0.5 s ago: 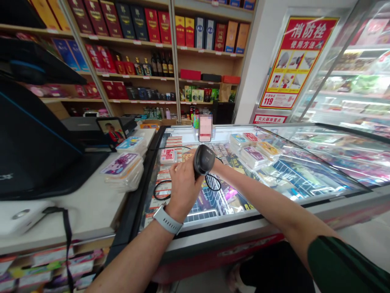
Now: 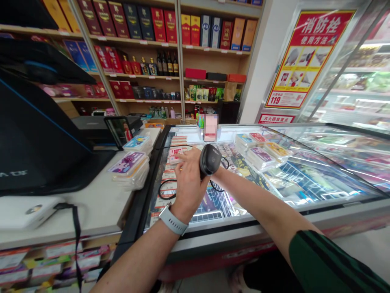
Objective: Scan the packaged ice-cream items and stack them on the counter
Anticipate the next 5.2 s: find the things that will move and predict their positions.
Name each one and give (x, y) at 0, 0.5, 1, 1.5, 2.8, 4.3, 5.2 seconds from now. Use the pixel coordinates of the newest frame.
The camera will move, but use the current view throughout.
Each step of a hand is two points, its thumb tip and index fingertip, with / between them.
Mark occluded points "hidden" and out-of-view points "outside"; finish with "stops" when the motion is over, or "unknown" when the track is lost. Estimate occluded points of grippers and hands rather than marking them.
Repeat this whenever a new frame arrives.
red-label ice-cream box: (188, 152) (202, 149) (215, 147) (214, 148) (263, 149) stops

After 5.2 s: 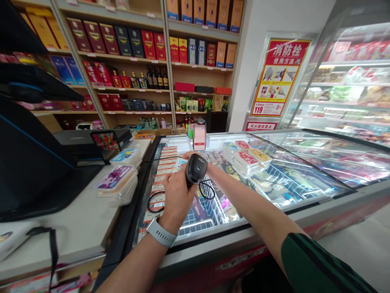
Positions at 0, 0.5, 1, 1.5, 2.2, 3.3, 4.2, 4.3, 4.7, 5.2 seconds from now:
blue-label ice-cream box: hidden (213, 163) (213, 154) (211, 155) (215, 155) (220, 158) (222, 159) stops

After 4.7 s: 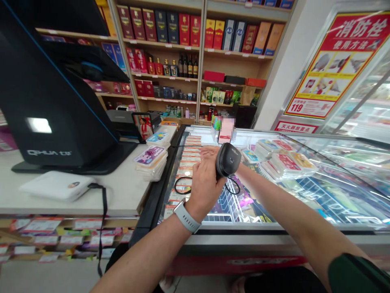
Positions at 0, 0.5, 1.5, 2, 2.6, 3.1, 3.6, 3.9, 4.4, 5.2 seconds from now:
purple-label ice-cream box: (149, 155) (150, 155) hidden hidden (224, 144) (244, 146) (244, 146) (243, 147) (241, 148) (242, 155)

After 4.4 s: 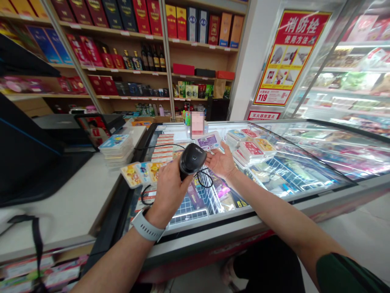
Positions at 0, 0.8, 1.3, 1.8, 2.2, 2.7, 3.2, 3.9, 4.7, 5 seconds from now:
black handheld barcode scanner: (192, 160) (193, 160) (193, 160) (194, 159) (193, 160) (194, 160) (194, 161) (182, 154) (187, 157) (191, 159)
purple-label ice-cream box: (208, 142) (214, 148) (209, 147) (210, 147) (209, 147) (209, 148) (209, 147) (221, 147) stops
purple-label ice-cream box: hidden hidden hidden hidden hidden hidden hidden hidden (204, 148) (212, 144)
left hand: (192, 172)/(187, 157) (192, 172)/(187, 156) (194, 171)/(188, 157) (192, 172)/(187, 157) (192, 172)/(188, 158) (193, 172)/(188, 159) (193, 173)/(189, 159) (186, 165)/(178, 153) (190, 167)/(185, 156) (192, 170)/(188, 158)
right hand: (223, 140)/(208, 148) (220, 147)/(225, 146) (207, 149)/(214, 148) (207, 149)/(216, 145) (209, 149)/(216, 142) (208, 151)/(214, 147) (208, 150)/(216, 144) (181, 172)/(183, 161) (210, 146)/(204, 149) (220, 143)/(211, 142)

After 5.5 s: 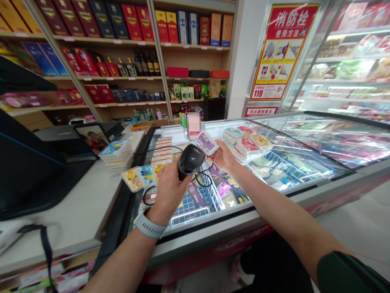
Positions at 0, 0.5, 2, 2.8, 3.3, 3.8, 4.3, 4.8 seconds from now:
purple-label ice-cream box: (206, 143) (204, 146) hidden (219, 143) (219, 143) hidden hidden hidden
right hand: (216, 141)/(208, 143) (212, 144)/(206, 146) (191, 164)/(188, 161) unknown

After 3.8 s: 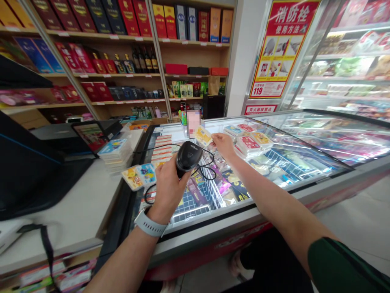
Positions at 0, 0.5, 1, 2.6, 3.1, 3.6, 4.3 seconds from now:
yellow-label ice-cream box: (203, 136) (199, 139) (199, 138) (215, 141) (222, 138) stops
yellow-label ice-cream box: (158, 168) (158, 168) (158, 168) (158, 168) hidden hidden (202, 137)
right hand: (211, 135)/(209, 137) (209, 137)/(206, 138) (209, 136)/(206, 138) (208, 144)/(208, 142) unknown

